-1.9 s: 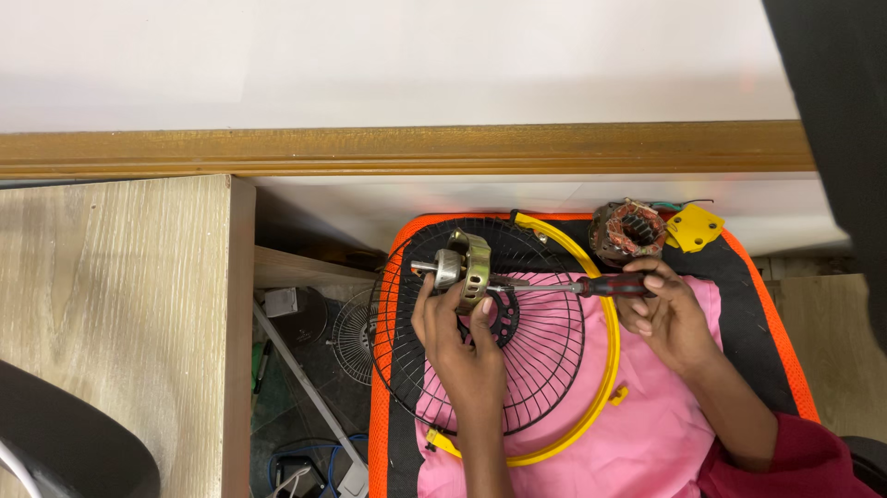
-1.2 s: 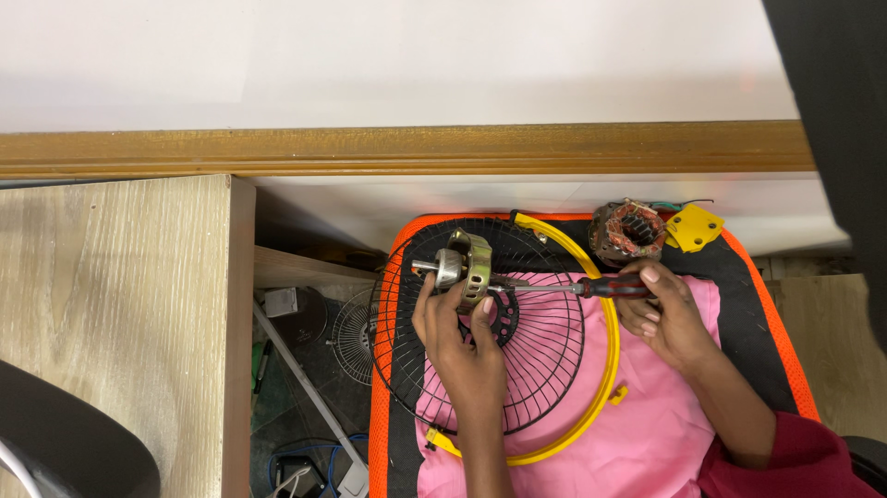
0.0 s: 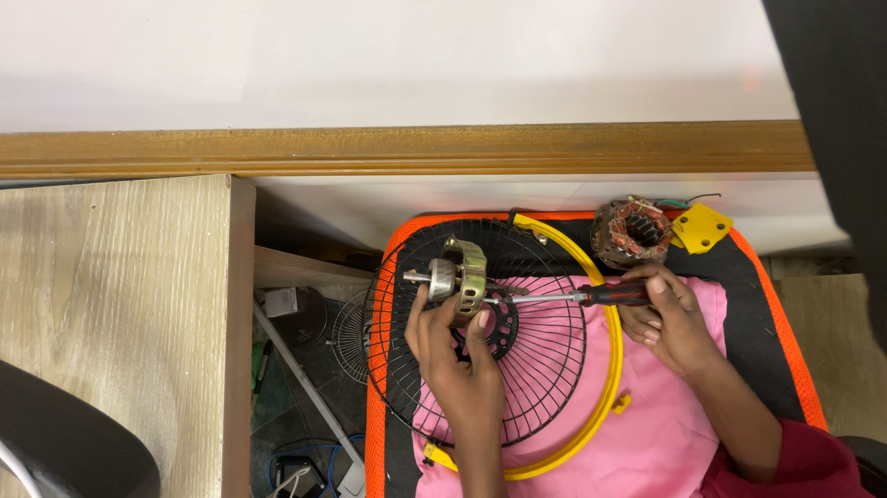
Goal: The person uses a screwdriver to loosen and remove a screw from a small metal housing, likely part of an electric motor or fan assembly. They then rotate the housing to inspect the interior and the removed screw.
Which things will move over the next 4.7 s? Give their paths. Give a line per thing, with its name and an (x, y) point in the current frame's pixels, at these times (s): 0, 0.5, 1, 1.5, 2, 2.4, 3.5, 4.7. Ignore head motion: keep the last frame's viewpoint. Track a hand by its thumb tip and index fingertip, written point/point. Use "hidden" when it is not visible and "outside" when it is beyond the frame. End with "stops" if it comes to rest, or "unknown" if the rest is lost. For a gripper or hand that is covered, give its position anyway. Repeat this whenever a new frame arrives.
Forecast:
red and black screwdriver: (581, 296) (589, 293) (589, 289) (584, 291) (583, 289) (578, 295) (569, 319) (604, 293)
metal motor housing with rotor: (462, 279) (473, 272) (471, 273) (467, 272) (467, 272) (467, 273) (472, 287) (478, 296)
left hand: (483, 315)/(463, 297) (491, 306)/(476, 288) (490, 306)/(473, 288) (487, 304)/(468, 288) (488, 304)/(469, 288) (485, 305)/(466, 289) (505, 311)/(485, 303) (511, 308)/(512, 279)
right hand: (654, 278)/(627, 278) (658, 282)/(637, 277) (659, 293)/(643, 275) (664, 275)/(631, 278) (654, 271)/(629, 274) (634, 316)/(631, 285) (653, 297)/(637, 291) (688, 276)/(668, 276)

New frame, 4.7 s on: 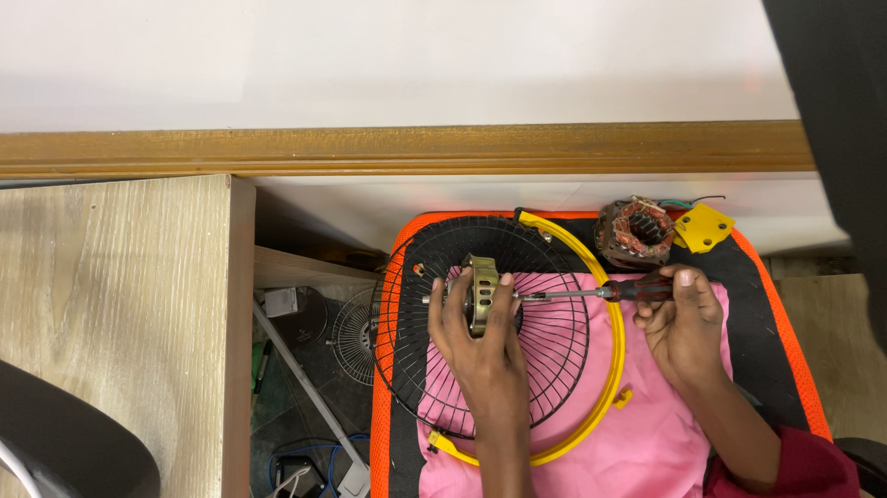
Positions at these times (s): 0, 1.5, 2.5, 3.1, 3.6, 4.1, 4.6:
red and black screwdriver: (604, 292) (597, 285) (593, 280) (588, 285) (583, 288) (594, 288) (596, 282)
left hand: (511, 307)/(512, 278) (502, 311)/(495, 275) (497, 310)/(469, 279) (498, 310)/(465, 279) (494, 310)/(455, 281) (497, 313)/(468, 280) (498, 313)/(467, 278)
right hand: (689, 276)/(668, 275) (678, 281)/(680, 266) (658, 285)/(684, 248) (668, 271)/(650, 274) (645, 311)/(640, 279) (662, 288)/(650, 269) (671, 277)/(657, 264)

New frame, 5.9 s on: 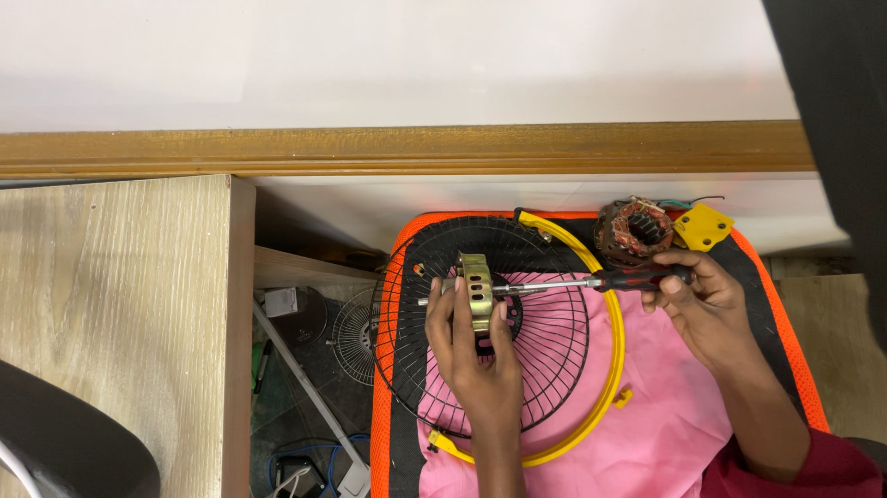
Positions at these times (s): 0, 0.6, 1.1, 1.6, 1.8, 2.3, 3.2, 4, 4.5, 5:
left hand: (500, 308)/(463, 279) (489, 312)/(464, 283) (490, 310)/(468, 283) (486, 311)/(468, 282) (487, 316)/(473, 283) (490, 322)/(483, 290) (489, 327)/(475, 294) stops
right hand: (668, 279)/(658, 255) (651, 300)/(649, 270) (649, 295)/(644, 261) (660, 286)/(657, 260) (673, 281)/(660, 265) (666, 286)/(653, 263) (660, 300)/(648, 266) (658, 302)/(652, 267) (664, 303)/(665, 268) (659, 297)/(657, 268)

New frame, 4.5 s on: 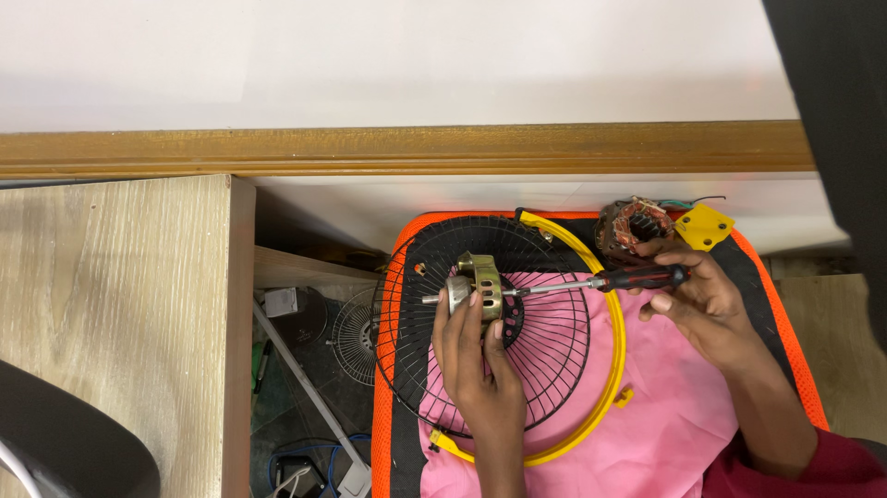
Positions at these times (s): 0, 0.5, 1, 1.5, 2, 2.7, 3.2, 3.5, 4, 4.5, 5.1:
right hand: (664, 303)/(665, 268) (659, 297)/(657, 269) (662, 288)/(653, 262) (658, 295)/(652, 264) (665, 298)/(665, 277) (660, 303)/(649, 269) (666, 300)/(653, 274) (671, 283)/(650, 266) (670, 303)/(658, 273) (672, 288)/(662, 267) (672, 289)/(666, 258)

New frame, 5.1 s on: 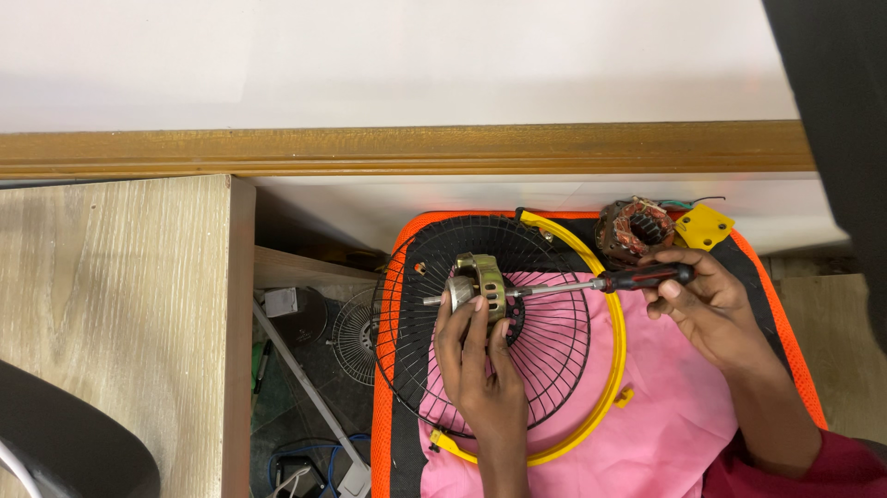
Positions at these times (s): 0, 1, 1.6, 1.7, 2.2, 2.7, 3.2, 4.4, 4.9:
right hand: (673, 289)/(666, 258) (663, 304)/(647, 273) (674, 283)/(653, 264) (675, 271)/(644, 266) (671, 292)/(651, 267) (662, 298)/(655, 264) (673, 306)/(678, 264) (671, 291)/(658, 268) (670, 304)/(664, 273)

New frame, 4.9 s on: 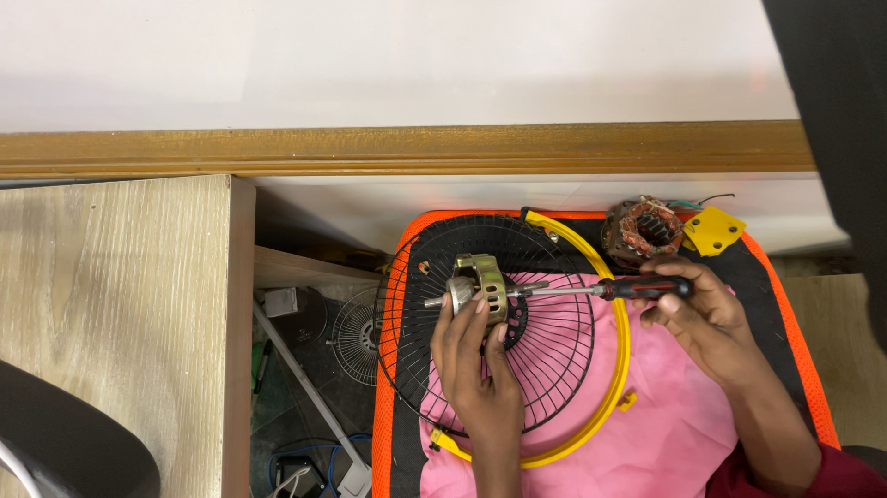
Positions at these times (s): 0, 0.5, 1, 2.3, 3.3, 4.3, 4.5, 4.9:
right hand: (670, 305)/(664, 274) (674, 311)/(676, 275) (680, 304)/(679, 274) (679, 301)/(671, 279) (679, 286)/(666, 269) (663, 305)/(659, 274) (668, 294)/(669, 266) (667, 295)/(665, 258)

